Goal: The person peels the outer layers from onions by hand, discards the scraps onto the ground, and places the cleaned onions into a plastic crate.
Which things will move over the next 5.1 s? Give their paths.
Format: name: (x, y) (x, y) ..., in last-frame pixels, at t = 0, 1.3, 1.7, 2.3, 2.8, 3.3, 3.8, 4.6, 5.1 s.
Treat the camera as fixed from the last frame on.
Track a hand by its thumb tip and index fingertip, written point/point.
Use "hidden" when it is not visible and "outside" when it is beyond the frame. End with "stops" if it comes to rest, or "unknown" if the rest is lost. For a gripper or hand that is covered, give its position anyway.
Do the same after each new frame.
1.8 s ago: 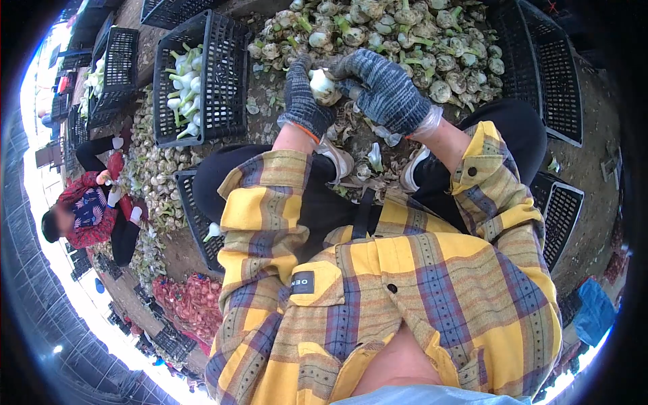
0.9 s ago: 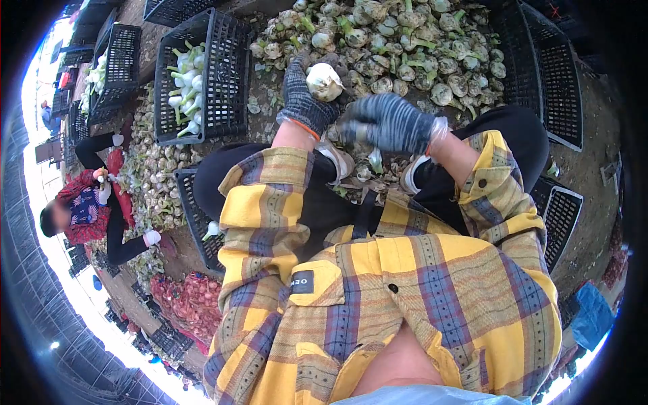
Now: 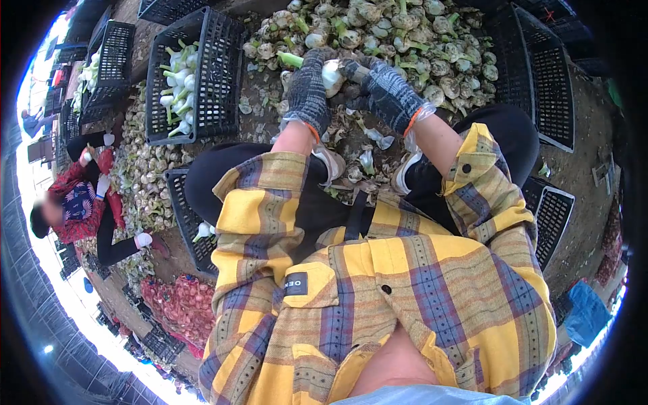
white onion with green stalk: (330, 77) (326, 78) (327, 77) (326, 74) (192, 95) hidden hidden hidden hidden
white onion with long green stalk: hidden hidden hidden hidden hidden hidden (401, 15) (326, 68) (338, 68)
left hand: (315, 55)/(326, 57) (304, 62)/(321, 64) (310, 59)/(328, 57) (309, 54)/(322, 60) (171, 84)/(186, 76) (141, 170)/(134, 161) (309, 64)/(312, 57) (302, 56)/(312, 50) (327, 59)/(325, 46)
right hand: (345, 66)/(341, 67) (348, 82)/(353, 70) (342, 65)/(342, 74) (356, 73)/(358, 71) (346, 93)/(347, 86) (348, 80)/(359, 72) (399, 25)/(407, 11) (352, 67)/(353, 63) (350, 59)/(352, 72)

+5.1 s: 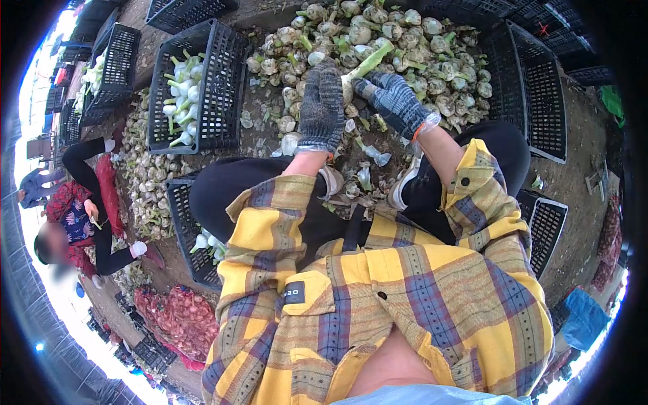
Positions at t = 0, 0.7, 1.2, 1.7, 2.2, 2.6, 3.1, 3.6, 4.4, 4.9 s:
white onion with long green stalk: (342, 88) (344, 91) (341, 89) (347, 92) (336, 93) (311, 87) (335, 103) (340, 107) (337, 99) (334, 97)
pale green onion peel: hidden hidden hidden (362, 61) (354, 69) (381, 56) (368, 179) stops
left hand: (333, 79)/(331, 66) (330, 86)/(328, 71) (345, 81)/(333, 69) (339, 77)/(348, 81) (335, 80)/(344, 84) (294, 72)/(310, 72) (325, 75)/(327, 78) (332, 81)/(334, 83) (323, 72)/(332, 82) (319, 76)/(321, 74)
right hand: (354, 80)/(355, 92) (359, 93)/(358, 85) (368, 82)/(367, 80) (369, 79)/(369, 78) (365, 85)/(363, 80) (391, 64)/(382, 64) (347, 93)/(356, 109) (353, 102)/(356, 105) (365, 83)/(354, 92) (377, 76)/(377, 72)

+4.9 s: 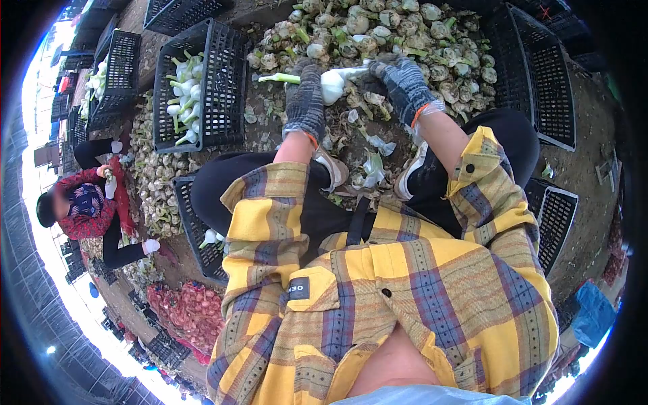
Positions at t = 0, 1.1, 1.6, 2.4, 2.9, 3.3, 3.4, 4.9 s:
white onion with green stalk: hidden hidden (403, 45) (313, 74) (320, 75) (320, 78) (320, 78) (325, 82)
left hand: (313, 67)/(316, 65) (182, 206)/(171, 207) (270, 70)/(277, 63) (295, 60)/(298, 54) (307, 61)/(303, 57) (297, 61)/(303, 58) (297, 62)/(304, 59) (331, 71)/(323, 70)
right hand: (372, 64)/(373, 60) (376, 73)/(389, 64) (391, 38)/(408, 35) (336, 51)/(335, 57) (336, 65)/(339, 72) (328, 59)/(343, 75) (329, 61)/(342, 73) (351, 67)/(353, 56)

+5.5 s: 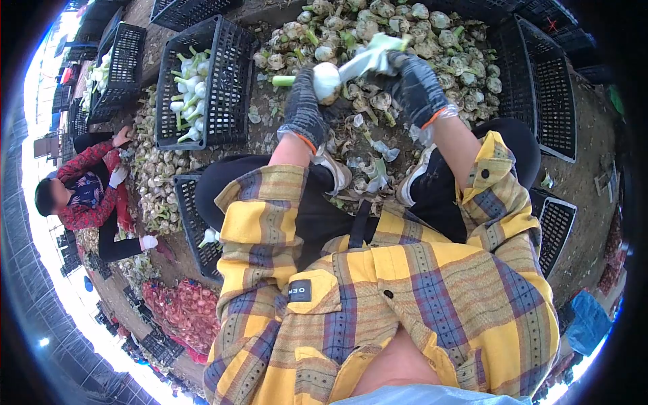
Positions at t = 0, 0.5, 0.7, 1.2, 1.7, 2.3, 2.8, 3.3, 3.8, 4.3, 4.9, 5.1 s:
white onion with green stalk: (326, 82) (333, 90) (349, 98) (351, 100) (348, 91) (342, 88) (341, 89) (302, 94) hidden hidden hidden hidden
white onion with green stalk: hidden hidden hidden hidden hidden hidden hidden hidden hidden (374, 52) (330, 73) (322, 79)
left hand: (311, 67)/(322, 70) (313, 66)/(321, 63) (338, 87)/(340, 70) (346, 84)/(338, 72) (334, 70)/(336, 68) (325, 66)/(335, 69) (324, 68)/(331, 77) (280, 81)/(296, 80) (198, 78)/(223, 68) (312, 64)/(323, 66) (350, 80)/(318, 52) (335, 69)/(330, 62)
right hand: (389, 53)/(378, 51) (362, 104)/(375, 83) (356, 91)/(368, 78) (366, 93)/(369, 86) (375, 69)/(371, 71) (388, 60)/(385, 61) (374, 73)/(373, 71) (373, 138)/(365, 122) (376, 97)/(385, 88) (361, 54)/(383, 45) (343, 90)/(319, 50) (347, 75)/(346, 31)

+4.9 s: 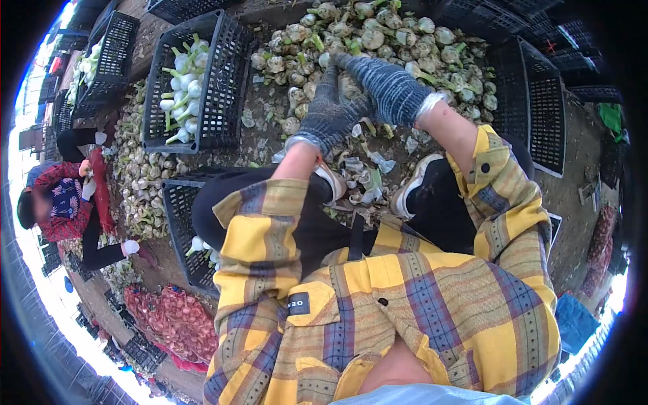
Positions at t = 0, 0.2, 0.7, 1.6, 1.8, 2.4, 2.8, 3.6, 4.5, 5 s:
white onion with green stalk: (349, 86) (343, 92) (344, 91) (348, 95) (349, 94) (363, 100) (352, 102) (321, 92) (360, 103) (359, 105)
pale green onion peel: hidden hidden hidden hidden hidden (378, 65) (367, 74) (349, 181) (369, 201) (369, 201)
left hand: (370, 95)/(336, 62) (356, 83)/(347, 73) (337, 73)/(335, 66) (329, 73)/(344, 78) (349, 74)/(352, 78) (356, 86)/(363, 86) (355, 83)/(355, 88) (291, 66)/(317, 67) (343, 79)/(343, 88) (344, 76)/(349, 78)
right hand: (360, 104)/(340, 60) (373, 92)/(379, 47) (360, 77)/(364, 89) (366, 92)/(371, 86) (374, 85)/(373, 84) (381, 88)/(379, 85) (381, 87)/(380, 74) (376, 155)/(373, 132) (385, 96)/(385, 91) (380, 93)/(371, 94)

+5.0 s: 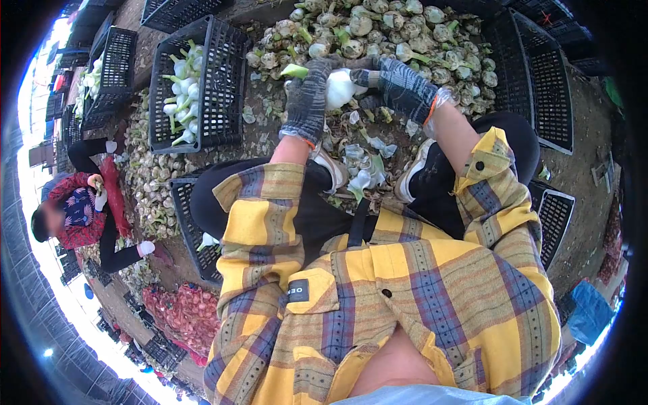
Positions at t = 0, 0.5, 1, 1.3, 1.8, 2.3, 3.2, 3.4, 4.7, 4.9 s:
white onion with green stalk: (338, 88) (321, 84) (317, 93) (291, 90) hidden hidden hidden hidden hidden hidden
white onion with green stalk: hidden hidden hidden hidden hidden (345, 32) (331, 82) (333, 81) (339, 80) (339, 83)
left hand: (320, 61)/(328, 63) (301, 65)/(317, 65) (290, 71)/(311, 68) (265, 76)/(287, 72) (222, 72)/(247, 66) (286, 68)/(304, 68) (324, 68)/(317, 61) (327, 69)/(322, 63) (321, 63)/(339, 65) (321, 66)/(336, 69)
right hand: (355, 73)/(350, 76) (375, 58)/(376, 54) (339, 97)/(331, 71) (347, 158)/(337, 151) (352, 87)/(359, 71) (343, 43)/(342, 32) (347, 67)/(357, 82) (349, 69)/(360, 82) (362, 71)/(360, 68) (366, 70)/(366, 70)

